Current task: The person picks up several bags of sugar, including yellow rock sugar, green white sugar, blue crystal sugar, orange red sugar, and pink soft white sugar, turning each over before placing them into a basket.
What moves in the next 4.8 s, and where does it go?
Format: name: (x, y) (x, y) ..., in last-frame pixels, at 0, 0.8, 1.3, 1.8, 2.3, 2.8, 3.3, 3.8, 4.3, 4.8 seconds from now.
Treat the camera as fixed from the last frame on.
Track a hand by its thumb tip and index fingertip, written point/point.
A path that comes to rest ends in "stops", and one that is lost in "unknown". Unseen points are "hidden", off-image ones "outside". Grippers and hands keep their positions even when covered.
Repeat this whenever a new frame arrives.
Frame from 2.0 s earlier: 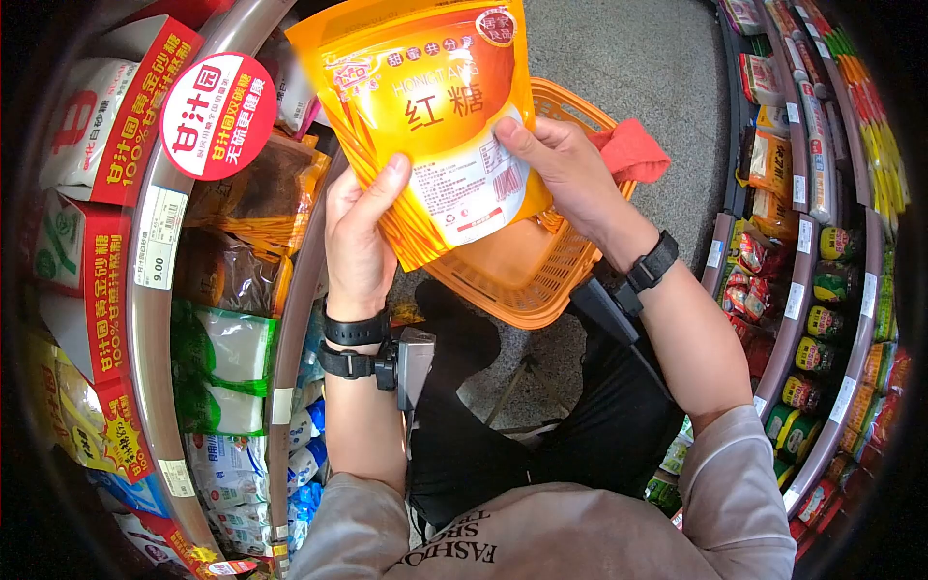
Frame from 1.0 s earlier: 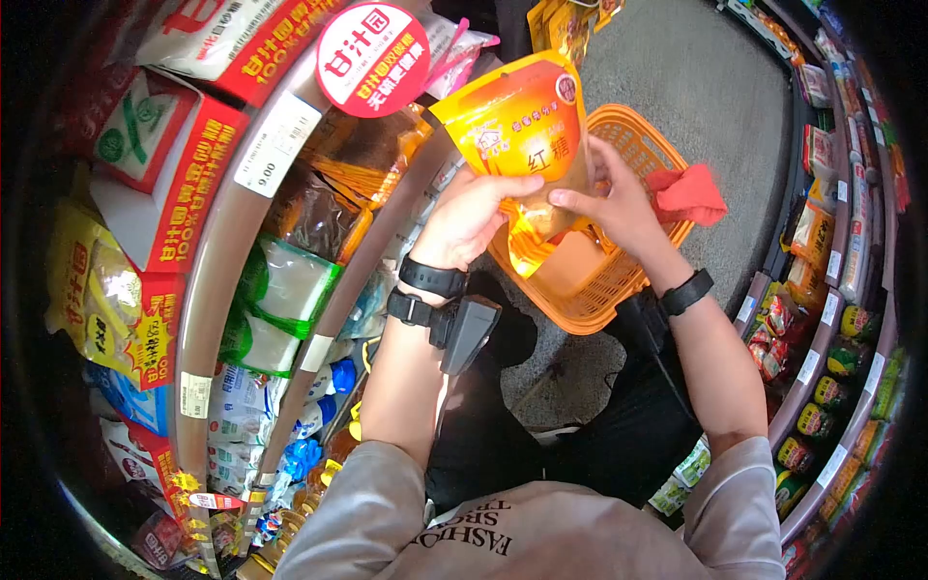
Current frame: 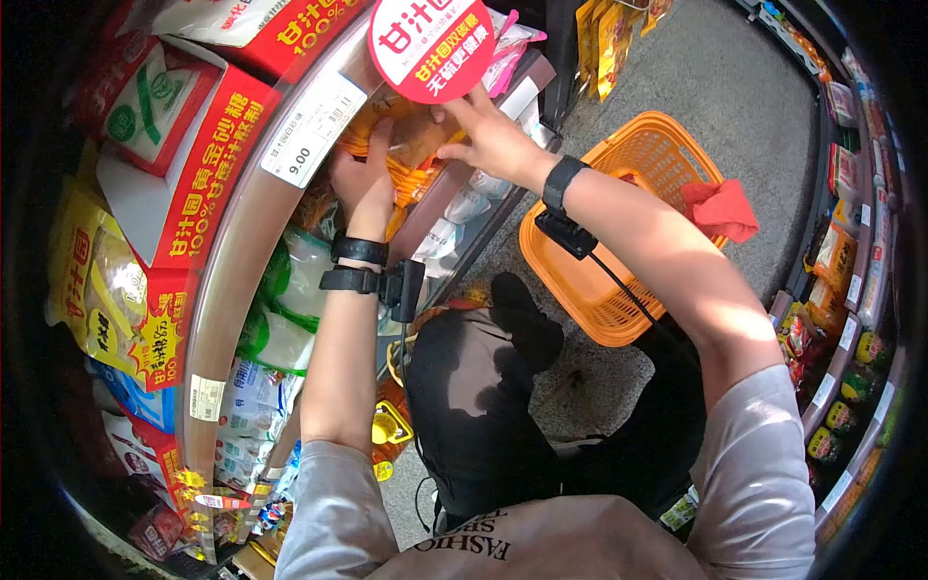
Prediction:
orange bag of red sugar: hidden hidden hidden hidden (642, 211) (627, 203) (646, 209) (653, 126) (648, 112) (642, 126)
left hand: (383, 116)/(353, 123) (398, 161)/(375, 172) (402, 173)/(382, 176) (503, 206)/(483, 196) (631, 219)/(614, 219) (634, 236)/(626, 232) (646, 186)/(649, 196) (617, 144)/(604, 127) (635, 123)/(593, 61) (575, 99)/(577, 69)
right hand: (446, 147)/(437, 97) (442, 142)/(423, 105) (450, 136)/(418, 104) (524, 127)/(524, 104) (631, 200)/(631, 185) (643, 223)/(645, 215) (639, 165)/(646, 172) (668, 98)/(688, 77) (676, 118)/(703, 65) (693, 101)/(679, 85)

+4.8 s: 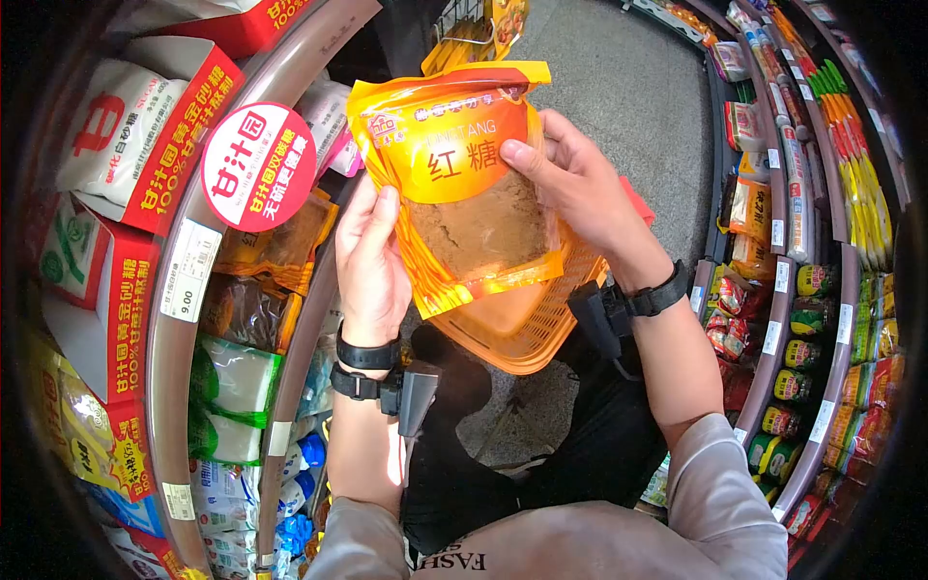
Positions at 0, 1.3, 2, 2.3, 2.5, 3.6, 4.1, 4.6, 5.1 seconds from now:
orange bag of red sugar: (461, 188) (484, 211) (459, 234) (477, 204) (467, 207) (486, 187) (437, 208) (341, 276) (243, 324)
left hand: (389, 187)/(394, 149) (439, 213)/(430, 162) (412, 201)/(489, 194) (372, 180)/(441, 158) (404, 182)/(447, 165) (461, 215)/(403, 177) (445, 218)/(433, 184) (335, 315)/(322, 281) (230, 374)/(213, 358)
right hand: (505, 147)/(497, 131) (542, 113)/(517, 117) (481, 192)/(522, 82) (498, 161)/(524, 82) (495, 173)/(485, 140) (493, 169)/(492, 148) (463, 227)/(451, 160) (390, 258)/(370, 234) (255, 311)/(236, 282)

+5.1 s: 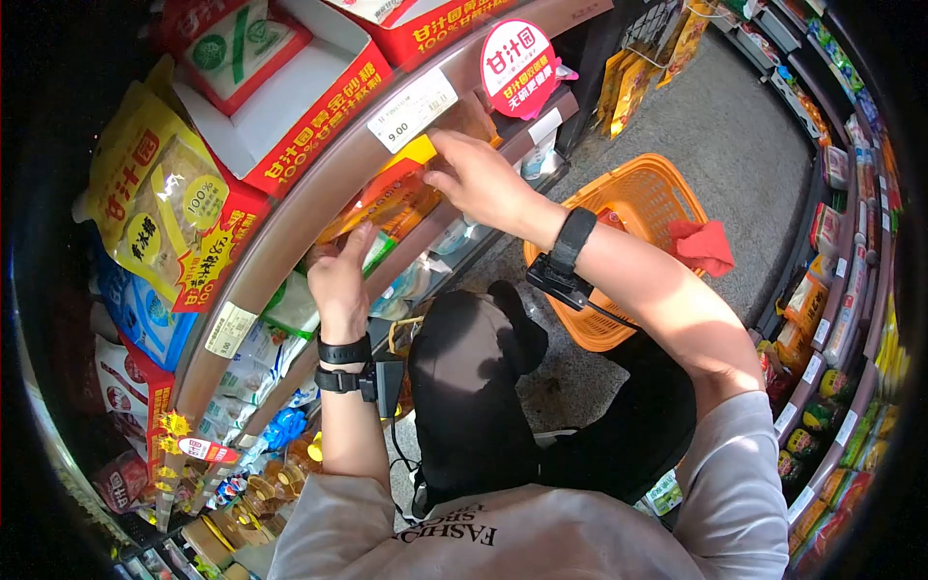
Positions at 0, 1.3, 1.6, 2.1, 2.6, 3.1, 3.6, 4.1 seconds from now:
orange bag of red sugar: (612, 222) (612, 222) (612, 222) (626, 227) (633, 229) (618, 227) (621, 235) (681, 202)
left hand: (363, 227)/(348, 208) (398, 208)/(362, 156) (398, 204)/(358, 154) (480, 242)/(484, 193) (615, 247)/(602, 241) (611, 270)/(597, 248) (627, 277)/(613, 268) (622, 239)/(603, 225)
right hand: (432, 178)/(427, 147) (424, 209)/(392, 161) (436, 208)/(397, 164) (528, 197)/(524, 168) (611, 210)/(610, 211) (618, 235)/(630, 225) (614, 253)/(613, 245) (667, 214)/(655, 197)

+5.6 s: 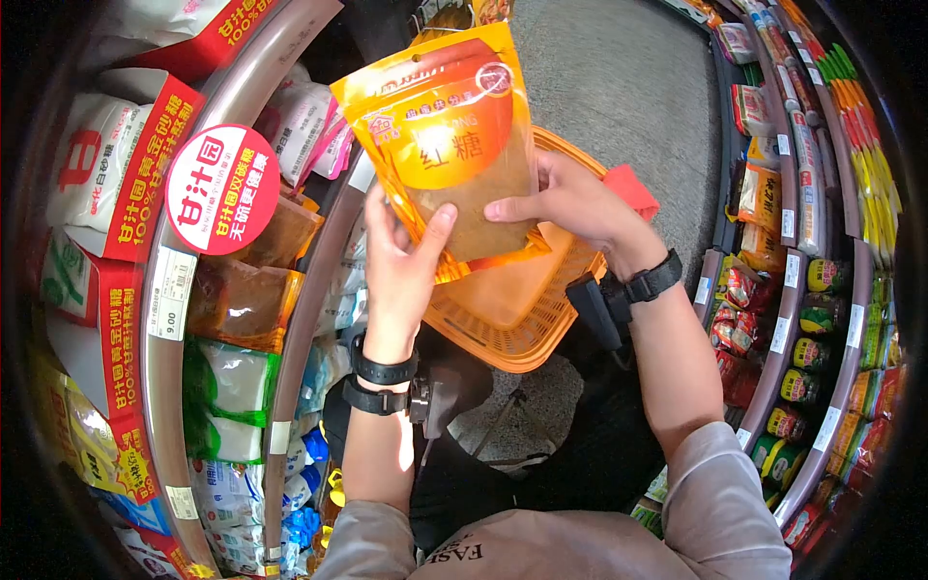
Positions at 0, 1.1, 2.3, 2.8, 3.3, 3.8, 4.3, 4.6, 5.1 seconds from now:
orange bag of red sugar: (450, 157) (437, 185) (436, 166) (445, 173) (451, 170) (453, 160) (447, 163) (407, 195) (426, 191)
left hand: (456, 215)/(408, 179) (479, 224)/(419, 167) (451, 224)/(443, 193) (458, 226)/(453, 201) (460, 226)/(452, 199) (461, 215)/(435, 186) (491, 230)/(428, 176) (463, 229)/(450, 186) (468, 234)/(458, 198)
right hand: (490, 214)/(476, 174) (463, 243)/(465, 202) (488, 187)/(476, 149) (491, 188)/(480, 165) (493, 190)/(481, 163) (492, 177)/(485, 151) (471, 186)/(476, 158) (461, 205)/(451, 180) (472, 200)/(487, 137)

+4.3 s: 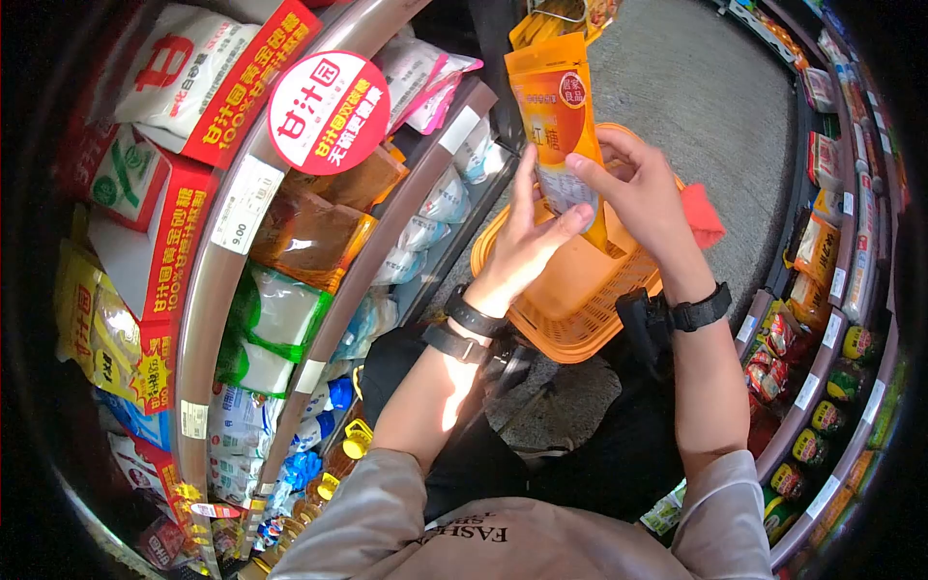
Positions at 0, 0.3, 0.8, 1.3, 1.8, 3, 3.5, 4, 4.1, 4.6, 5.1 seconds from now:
orange bag of red sugar: (560, 138) (520, 157) (538, 159) (522, 181) (351, 231) (328, 249) (327, 251) (307, 245) (309, 228) stops
pink and white bag of soft sugar: (415, 75) (415, 75) (415, 75) (415, 75) (415, 75) (415, 75) (415, 75) (415, 75) (415, 75) (415, 75) (440, 65)
left hand: (586, 211)/(529, 149) (561, 203)/(549, 162) (563, 209)/(557, 175) (492, 245)/(486, 195) (315, 277)/(309, 233) (311, 253)/(301, 250) (302, 247)/(290, 241) (333, 282)/(317, 292) (357, 274)/(338, 272) (439, 119)/(407, 59) (429, 85)/(412, 52)
right hand: (573, 166)/(579, 141) (563, 181)/(554, 156) (572, 180)/(591, 125) (528, 209)/(538, 156) (377, 217)/(358, 184) (351, 227)/(336, 194) (352, 219)/(347, 193) (360, 224)/(371, 201) (371, 205)/(381, 190) (511, 166)/(522, 168) (522, 168)/(533, 171)

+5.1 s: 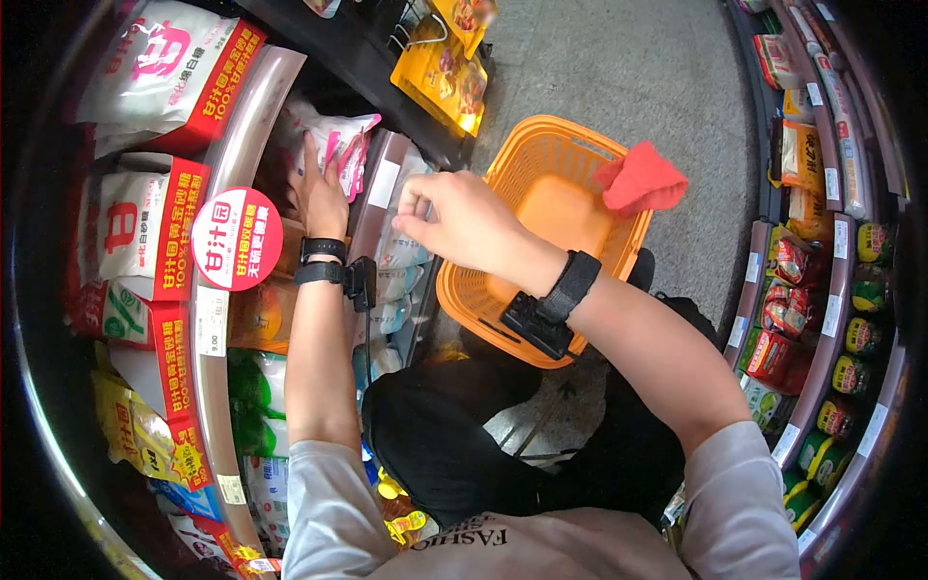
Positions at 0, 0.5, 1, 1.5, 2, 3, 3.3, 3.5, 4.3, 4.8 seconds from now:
pink and white bag of soft sugar: (322, 148) (377, 134) (396, 154) (443, 203) (467, 219) (458, 220) (465, 221) (456, 217) stops
left hand: (333, 161)/(308, 137) (391, 197)/(375, 150) (370, 222)/(357, 178) (438, 237)/(415, 200) (453, 235)/(449, 217) (431, 227)/(442, 216) (435, 229)/(446, 216) (422, 225)/(436, 211) (408, 223)/(423, 201) (403, 224)/(425, 203)
right hand: (402, 221)/(416, 218) (389, 164)/(398, 154) (416, 175)/(416, 124) (463, 243)/(478, 195) (473, 237)/(474, 196) (457, 204)/(457, 188) (458, 203)/(458, 189) (459, 213)/(459, 190) (474, 234)/(475, 204) (468, 235)/(471, 206)

